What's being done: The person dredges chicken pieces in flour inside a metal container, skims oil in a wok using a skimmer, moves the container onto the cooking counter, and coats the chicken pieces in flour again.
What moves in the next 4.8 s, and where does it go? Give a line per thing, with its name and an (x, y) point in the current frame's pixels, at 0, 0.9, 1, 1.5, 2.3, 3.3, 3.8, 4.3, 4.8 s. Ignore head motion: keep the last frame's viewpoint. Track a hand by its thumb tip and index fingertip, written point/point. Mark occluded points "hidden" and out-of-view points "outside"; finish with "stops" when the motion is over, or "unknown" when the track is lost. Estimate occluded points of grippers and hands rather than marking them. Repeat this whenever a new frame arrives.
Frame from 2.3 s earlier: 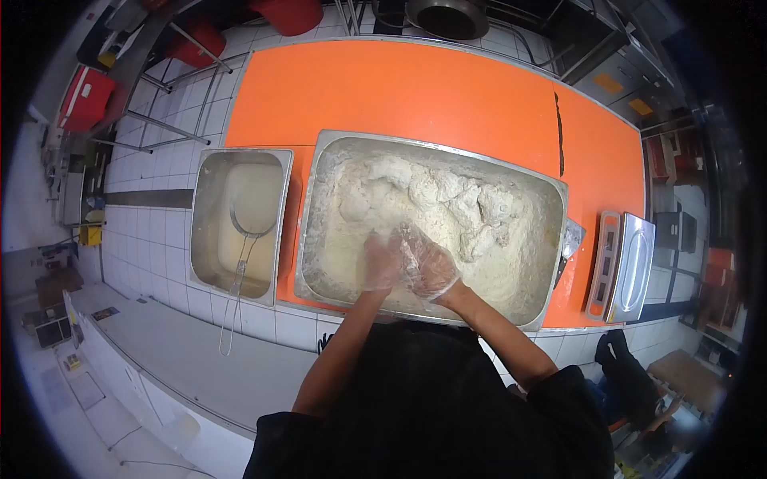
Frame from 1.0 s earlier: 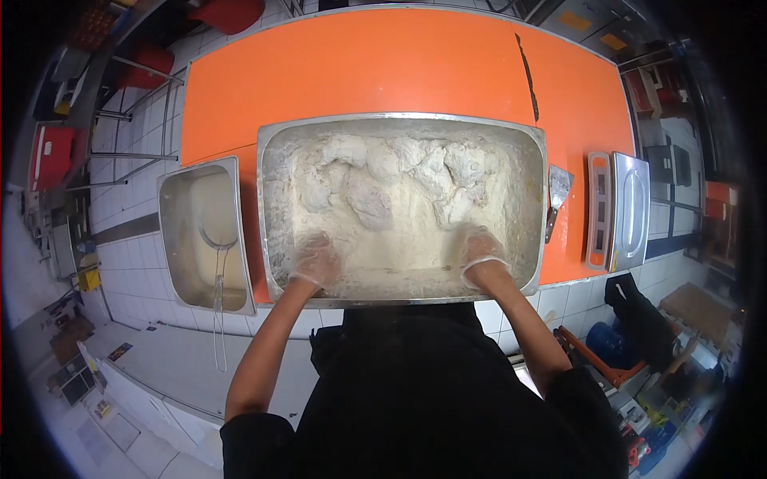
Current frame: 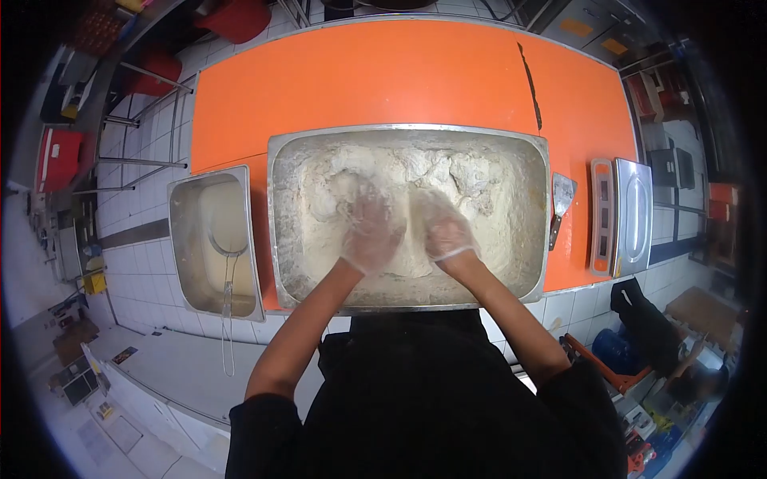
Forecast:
large metal container of flour: (407, 218) (407, 216) (411, 214) (441, 74) (454, 47) stops
left hand: (400, 230)/(390, 198) (347, 286)/(344, 284) (354, 288)/(351, 283) (377, 114)/(373, 122) (486, 75)/(487, 50) (491, 36)/outside (497, 104)/(517, 63) (533, 97)/(536, 73) (523, 156)/(534, 125)
right hand: (434, 217)/(422, 188) (489, 282)/(489, 267) (494, 282)/(494, 269) (527, 118)/(527, 116) (476, 52)/(475, 54) (494, 88)/(490, 103) (582, 70)/(547, 62) (510, 50)/(504, 45) (489, 69)/(488, 70)

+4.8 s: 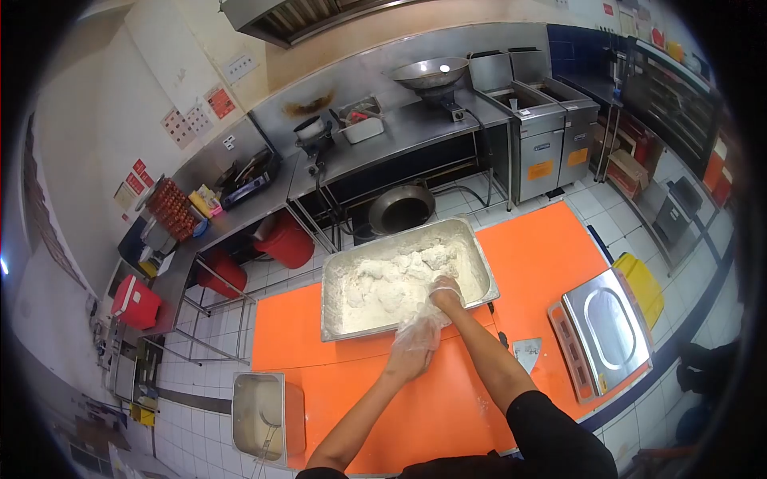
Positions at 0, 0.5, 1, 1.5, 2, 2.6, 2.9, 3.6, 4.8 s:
left hand: (433, 351)/(435, 328) (417, 362)/(415, 343) (656, 455)/(657, 448) unknown
right hand: (432, 287)/(434, 288) (499, 269)/(473, 278) (679, 402)/(665, 392) unknown

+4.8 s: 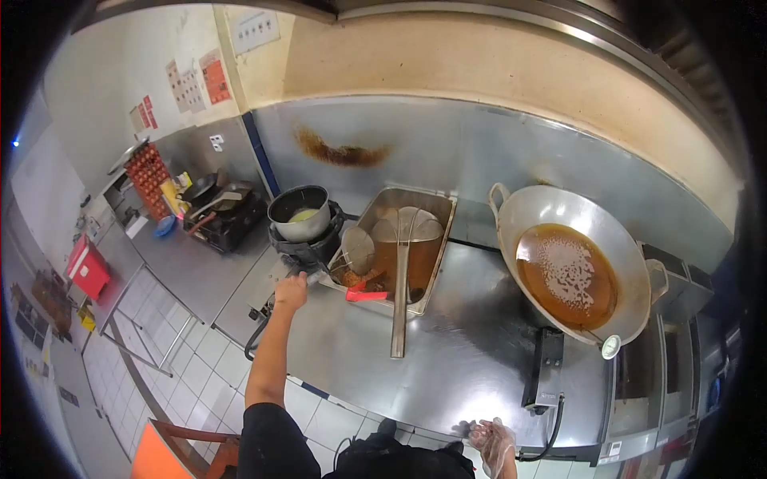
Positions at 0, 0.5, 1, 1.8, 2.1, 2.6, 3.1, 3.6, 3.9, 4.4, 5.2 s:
small round mesh skimmer with wire handle: (350, 254) (341, 246) (370, 159) (554, 252) (585, 286) (615, 288) (559, 223) (549, 274) (577, 298) (613, 293) (524, 256)
left hand: (301, 289)/(299, 278) (295, 288)/(288, 282) (310, 220)/(308, 225) (539, 259)/(539, 261) (576, 291)/(575, 299) (600, 298)/(602, 305) (548, 243)/(546, 243) (527, 288)/(535, 279) (562, 303)/(564, 303) (600, 302)/(599, 300) (488, 317)/(491, 306)
right hand: (501, 420)/(484, 425) (460, 409)/(443, 414) (468, 417)/(455, 420) outside outside outside outside outside outside outside (535, 477)/outside

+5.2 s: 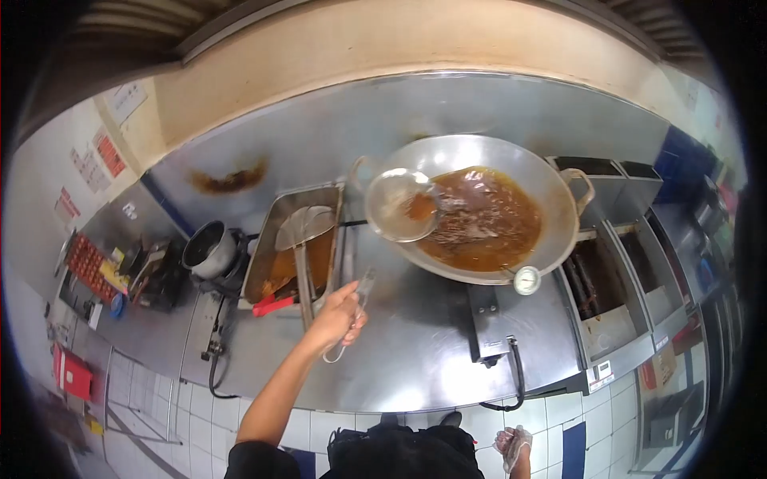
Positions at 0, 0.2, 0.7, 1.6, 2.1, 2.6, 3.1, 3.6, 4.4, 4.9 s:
small round mesh skimmer with wire handle: (395, 219) (369, 214) (235, 256) (252, 261) (411, 177) (483, 224) (540, 212) (511, 171) (501, 219) (548, 205)
left hand: (354, 295)/(362, 282) (335, 288)/(346, 276) (242, 341)/(235, 323) (247, 343)/(242, 328) (352, 214)/(359, 206) (434, 259)/(443, 252) (493, 241)/(503, 242) (464, 207)/(464, 199) (462, 253)/(469, 250) (506, 228)/(514, 230)
right hand: (521, 425)/(510, 432) (502, 429)/(490, 435) (472, 428)/(460, 433) (479, 424)/(465, 430) (518, 428)/(506, 433) (544, 422)/(533, 427) (557, 421)/(548, 426) (558, 415)/(550, 420) (558, 413)/(547, 418) (556, 425)/(552, 432)

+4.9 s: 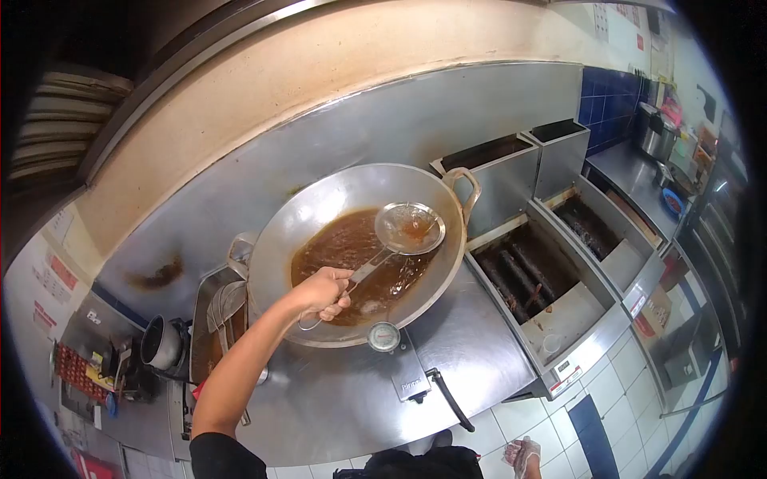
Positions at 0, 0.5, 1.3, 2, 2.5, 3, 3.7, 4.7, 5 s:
small round mesh skimmer with wire handle: (399, 238) (328, 219) (370, 247) (402, 216) (271, 223) (362, 237) (375, 201) (391, 224) (405, 209)
left hand: (345, 286)/(364, 280) (282, 277)/(290, 264) (335, 297)/(348, 294) (352, 272)/(360, 258) (250, 272)/(248, 265) (337, 286)/(345, 285) (331, 257)/(335, 243) (366, 271)/(374, 259) (367, 261)/(371, 245)

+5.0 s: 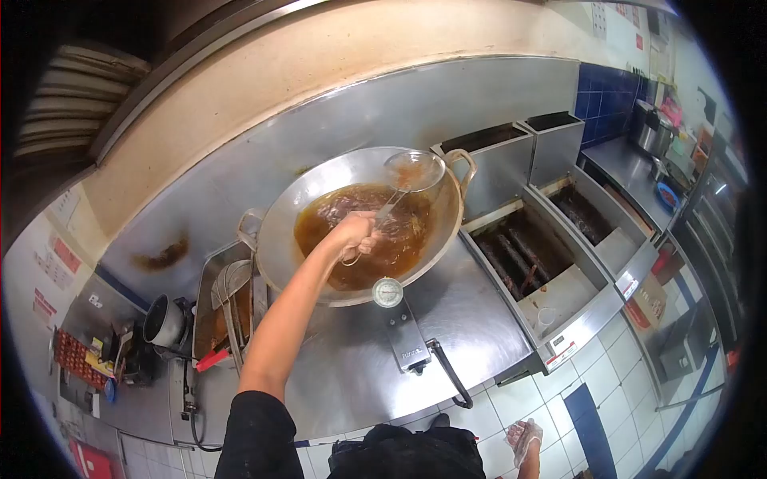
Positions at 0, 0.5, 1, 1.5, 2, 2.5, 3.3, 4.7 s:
small round mesh skimmer with wire handle: (407, 180) (292, 202) (331, 243) (392, 233) (388, 212) (302, 254) (191, 260) (195, 340)
left hand: (373, 225)/(376, 213) (263, 245)/(262, 244) (278, 286)/(292, 280) (336, 273)/(352, 271) (331, 267)/(349, 260) (267, 326)/(278, 316) (187, 330)/(198, 322) (207, 400)/(199, 386)
right hand: (533, 419)/(520, 424) (525, 420)/(512, 426) (528, 415)/(516, 422) (529, 421)/(515, 427) (521, 418)/(508, 424) (516, 411)/(502, 418) (460, 424)/(447, 431) (426, 410)/(420, 419)

